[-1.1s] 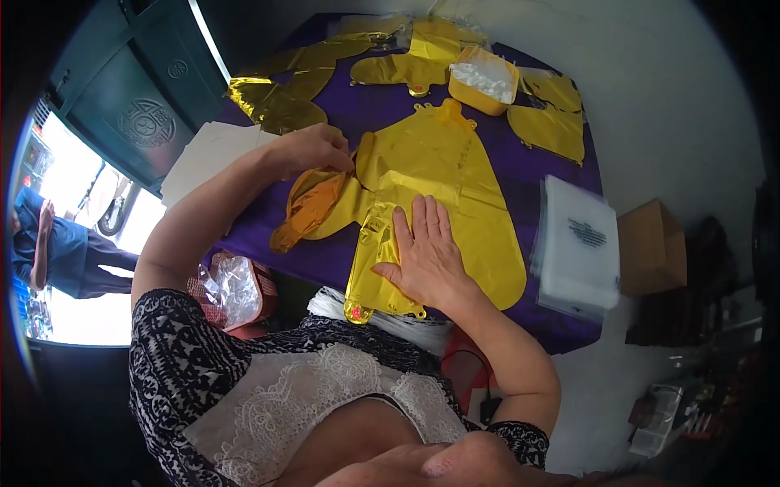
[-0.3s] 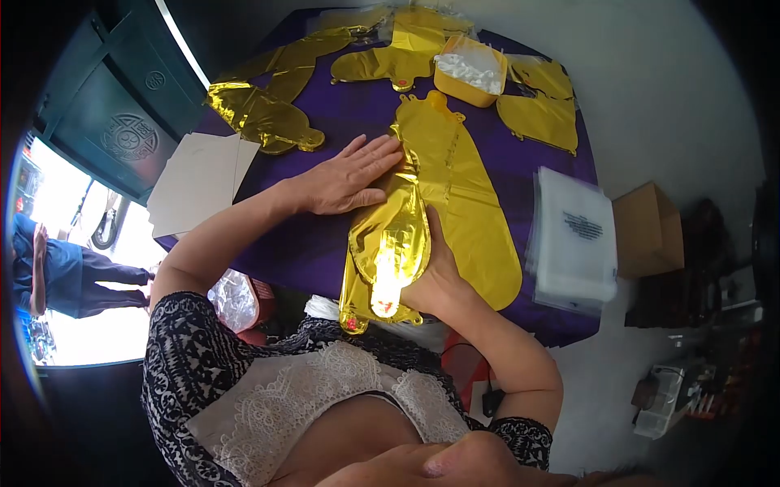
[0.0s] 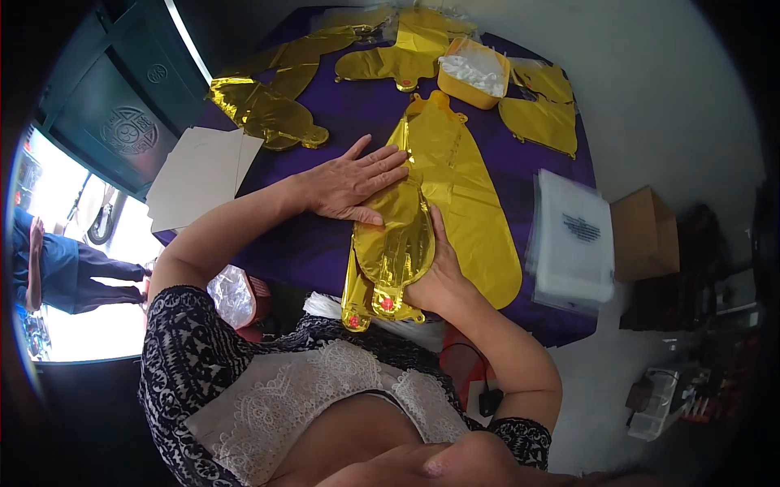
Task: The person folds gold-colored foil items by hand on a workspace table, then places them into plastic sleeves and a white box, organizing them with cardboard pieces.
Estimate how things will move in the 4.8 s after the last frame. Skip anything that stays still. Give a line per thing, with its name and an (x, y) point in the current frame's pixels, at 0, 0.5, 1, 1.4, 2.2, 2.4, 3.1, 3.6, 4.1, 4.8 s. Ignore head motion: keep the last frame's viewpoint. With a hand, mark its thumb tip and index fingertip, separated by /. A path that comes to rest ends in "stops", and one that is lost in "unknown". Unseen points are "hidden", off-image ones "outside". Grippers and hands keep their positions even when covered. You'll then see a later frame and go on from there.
gold foil balloon: (420, 201) (411, 203) (417, 202) (419, 200) (414, 201) (426, 204) (447, 206) (435, 206) (441, 204) (444, 204)
left hand: (381, 227)/(403, 166) (377, 234)/(403, 165) (391, 216)/(405, 155) (406, 177)/(401, 126) (413, 229)/(407, 173) (414, 243)/(410, 174) (430, 248)/(433, 178) (432, 247)/(435, 177) unknown
right hand: (376, 260)/(370, 221) (435, 231)/(446, 191) (384, 274)/(394, 222) (381, 275)/(390, 223) (385, 264)/(395, 220) (452, 238)/(465, 209) (525, 228)/(527, 223) (485, 206)/(477, 170) (505, 162)/(491, 176) (486, 180)/(504, 180)

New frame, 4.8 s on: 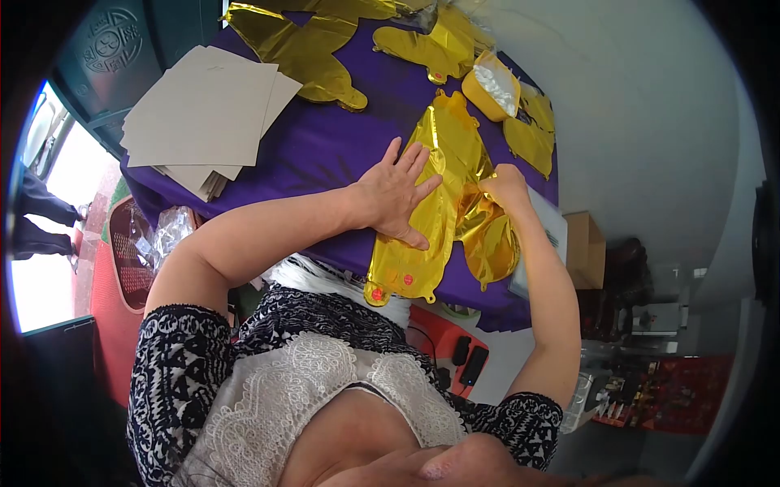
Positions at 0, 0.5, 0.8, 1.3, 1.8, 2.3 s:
gold foil balloon: (439, 200) (441, 199) (435, 199) (431, 197) (426, 199) (423, 198)
left hand: (425, 245)/(436, 173) (422, 243)/(433, 172) (419, 243)/(431, 171) (409, 238)/(428, 173) (386, 232)/(421, 175) (389, 227)/(418, 172)
right hand: (479, 184)/(493, 188) (507, 226)/(511, 232) (485, 219)/(475, 217) (471, 198)/(475, 166) (478, 195)/(479, 159) (436, 209)/(454, 168)

